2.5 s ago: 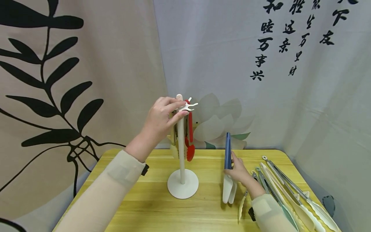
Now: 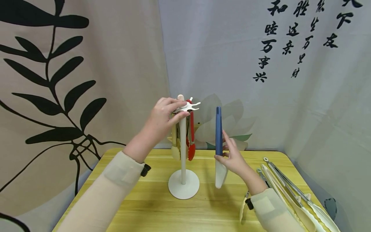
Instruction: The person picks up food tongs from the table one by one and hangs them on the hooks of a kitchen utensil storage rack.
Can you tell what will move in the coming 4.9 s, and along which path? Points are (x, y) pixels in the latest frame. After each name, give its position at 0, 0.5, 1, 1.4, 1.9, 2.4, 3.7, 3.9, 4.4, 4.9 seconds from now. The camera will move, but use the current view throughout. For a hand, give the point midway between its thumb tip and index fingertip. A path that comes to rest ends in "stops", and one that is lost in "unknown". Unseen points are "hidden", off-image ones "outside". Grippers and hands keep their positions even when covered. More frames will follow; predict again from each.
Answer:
blue tongs with white tips: (219, 150) (215, 143) (213, 139) (211, 135) (207, 132) (205, 131) (199, 133) stops
right hand: (215, 142) (211, 137) (208, 133) (207, 130) (203, 128) (200, 126) (195, 131) stops

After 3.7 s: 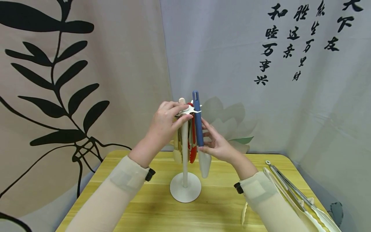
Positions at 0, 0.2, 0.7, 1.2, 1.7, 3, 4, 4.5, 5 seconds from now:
right hand: (196, 133) (196, 134) (196, 135) (196, 135) (196, 138) (220, 151) (247, 172) (252, 178) (249, 186)

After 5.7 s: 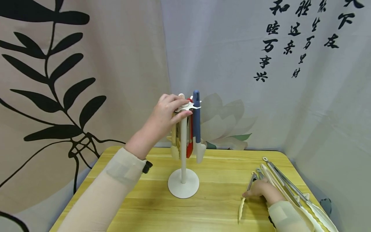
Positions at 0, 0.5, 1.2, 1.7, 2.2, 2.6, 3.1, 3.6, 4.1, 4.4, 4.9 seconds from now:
cream-yellow and steel tongs: (247, 194) (247, 192) (245, 192) (242, 186) (239, 179) (238, 177) (235, 174) (231, 171) (226, 167) stops
right hand: (246, 193) (245, 190) (242, 185) (239, 175) (234, 168) (232, 166) (229, 163) (226, 159) (221, 155) stops

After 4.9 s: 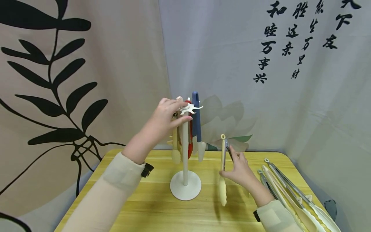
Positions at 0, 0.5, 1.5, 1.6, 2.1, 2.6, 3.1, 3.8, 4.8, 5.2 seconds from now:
cream-yellow and steel tongs: (226, 169) (225, 169) (222, 158) (221, 157) (219, 151) (215, 146) (211, 143) (209, 142) (204, 142) (203, 142)
right hand: (221, 158) (221, 157) (218, 149) (217, 148) (215, 143) (211, 139) (207, 136) (205, 135) (200, 134) (198, 135)

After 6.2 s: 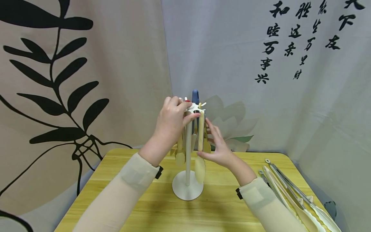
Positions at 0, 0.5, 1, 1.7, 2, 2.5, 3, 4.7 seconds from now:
gray-green and steel tongs: (265, 179) (265, 179) (265, 179) (265, 179) (265, 179) (265, 179) (265, 179) (275, 203)
right hand: (199, 135) (198, 135) (202, 139) (218, 151) (226, 154) (242, 161) (254, 172) (265, 194)

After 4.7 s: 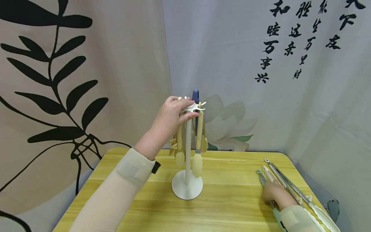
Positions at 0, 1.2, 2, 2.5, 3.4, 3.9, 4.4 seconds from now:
gray-green and steel tongs: (274, 203) (271, 202) (266, 196) (261, 190) (253, 182) (246, 177) (241, 172)
right hand: (264, 193) (261, 191) (257, 181) (252, 176) (243, 169) (236, 164) (231, 159)

